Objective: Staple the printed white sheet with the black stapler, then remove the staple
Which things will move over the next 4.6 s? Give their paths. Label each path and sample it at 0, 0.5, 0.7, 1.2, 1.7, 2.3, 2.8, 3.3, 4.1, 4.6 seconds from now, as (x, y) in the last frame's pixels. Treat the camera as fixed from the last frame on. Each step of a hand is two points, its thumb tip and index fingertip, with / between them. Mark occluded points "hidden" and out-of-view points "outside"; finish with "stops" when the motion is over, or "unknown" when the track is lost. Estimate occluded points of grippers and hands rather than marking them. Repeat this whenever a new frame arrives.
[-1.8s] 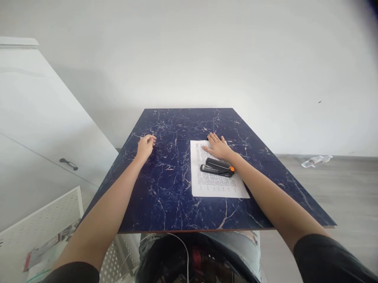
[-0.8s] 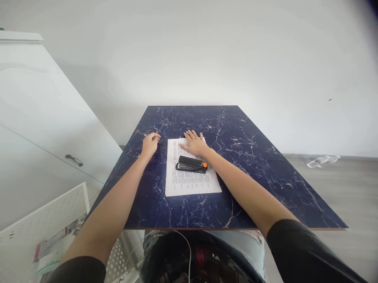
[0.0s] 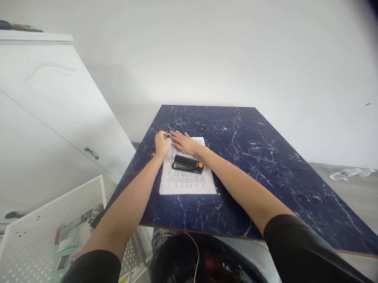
printed white sheet: (187, 165) (207, 169) (211, 169) stops
black stapler with orange button: (188, 164) (208, 168) (211, 169) (211, 169) (211, 169) (210, 166) (214, 153) (222, 151) (216, 162) (218, 160)
left hand: (164, 140)/(168, 136) (165, 139)/(170, 137) (166, 138)/(171, 137) (169, 139)/(171, 135) (184, 136)/(193, 140) (184, 137)/(198, 144) (199, 142)/(205, 145) (201, 152)/(201, 145) (208, 155)/(205, 147) (206, 147)/(205, 144)
right hand: (172, 143)/(168, 136) (191, 149)/(185, 140) (194, 149)/(188, 141) (191, 141)/(187, 138) (223, 146)/(217, 158) (210, 166)/(210, 166) (222, 158)/(206, 154) (222, 155)/(220, 150) (209, 164)/(211, 154) (222, 156)/(215, 150)

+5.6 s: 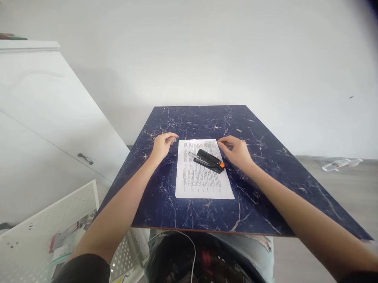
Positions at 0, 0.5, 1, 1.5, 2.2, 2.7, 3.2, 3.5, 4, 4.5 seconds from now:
left hand: (175, 137)/(179, 138) (192, 153)/(195, 146) (195, 158)/(200, 153) (195, 158)/(199, 156) (194, 158)/(198, 157) (194, 158)/(199, 157) (194, 156)/(199, 156) (191, 147)/(193, 145) (187, 143)/(188, 145) (183, 144)/(186, 142)
right hand: (221, 144)/(219, 144) (205, 162)/(203, 154) stops

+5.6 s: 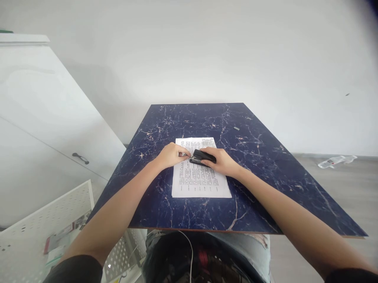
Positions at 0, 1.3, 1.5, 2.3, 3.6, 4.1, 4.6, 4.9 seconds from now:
printed white sheet: (198, 167) (198, 167) (198, 167) (198, 170) (195, 167) (192, 162) (196, 169) (196, 170)
black stapler with orange button: (205, 158) (204, 158) (204, 158) (233, 144) (229, 149) (228, 150) (223, 152) (223, 152)
left hand: (188, 157)/(192, 157) (190, 155)/(196, 153) (191, 155)/(195, 153) (178, 149)/(177, 143) (177, 144)/(181, 141) (175, 142)/(179, 138) (179, 145)/(183, 142) (179, 146)/(184, 143)
right hand: (202, 161)/(198, 154) (203, 165)/(201, 157) (203, 165)/(200, 156) (229, 147)/(229, 142) (224, 151)/(222, 147) (223, 152)/(220, 147) (215, 151)/(215, 152) (218, 142)/(220, 153)

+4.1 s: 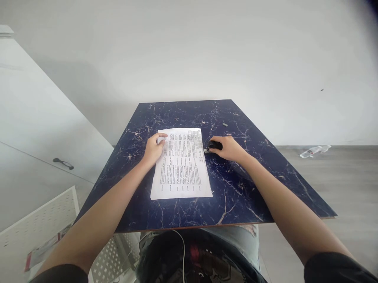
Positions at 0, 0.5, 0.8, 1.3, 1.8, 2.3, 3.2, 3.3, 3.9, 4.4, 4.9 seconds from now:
printed white sheet: (181, 161) (186, 167) (186, 169) (187, 169) (188, 170) (188, 172) (202, 169) (217, 167) (246, 164) stops
black stapler with orange button: (216, 147) (212, 149) (211, 149) (209, 152) (218, 148) (188, 158) (203, 155) (218, 153) (250, 151) stops
left hand: (164, 141)/(168, 137) (168, 145)/(172, 141) (168, 145)/(172, 142) (168, 146)/(173, 143) (169, 148)/(174, 145) (172, 148)/(175, 142) (155, 143)/(157, 141) stops
right hand: (212, 149)/(208, 145) (203, 149)/(204, 149) (206, 140)/(208, 150) (202, 146)/(204, 151) (215, 135)/(216, 145) (183, 147)/(187, 155) (202, 164)/(202, 156) (216, 161)/(217, 154) (248, 160)/(242, 150) (247, 131)/(238, 129) (230, 134)/(223, 123)

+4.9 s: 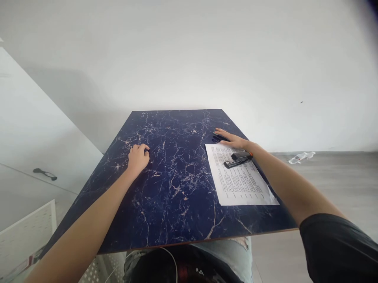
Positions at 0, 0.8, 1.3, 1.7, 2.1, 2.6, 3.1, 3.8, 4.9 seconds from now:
printed white sheet: (237, 173) (190, 174) (168, 175) (145, 179) (142, 178) (142, 179) (148, 179) (178, 175) (178, 175)
black stapler with orange button: (238, 160) (196, 159) (174, 160) (151, 164) (148, 163) (148, 163) (153, 164) (188, 159) (188, 158)
left hand: (146, 152)/(149, 149) (129, 148)/(137, 147) (128, 148)/(135, 145) (116, 149)/(122, 143) (118, 149)/(123, 143) (118, 149)/(124, 144) (117, 150)/(125, 145) (151, 144)/(158, 143) (160, 147)/(168, 150)
right hand: (219, 143)/(214, 132) (183, 145)/(181, 136) (160, 146)/(161, 137) (137, 150)/(139, 140) (134, 150)/(137, 139) (135, 143)/(135, 140) (149, 172)/(149, 167) (196, 143)/(196, 149) (190, 158)/(186, 156)

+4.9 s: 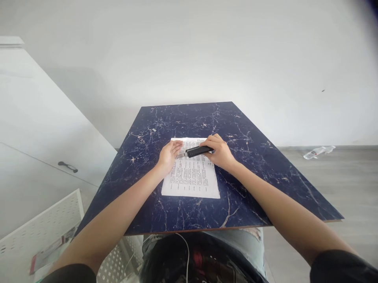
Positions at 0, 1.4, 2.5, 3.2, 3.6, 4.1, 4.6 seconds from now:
left hand: (173, 140)/(180, 143) (194, 162)/(186, 171) (165, 136)/(168, 148) (157, 136)/(163, 146) (167, 141)/(166, 134) (177, 153)/(179, 153) (180, 154)/(182, 153)
right hand: (203, 151)/(199, 149) (198, 163)/(189, 160) (227, 119)/(227, 122) unknown

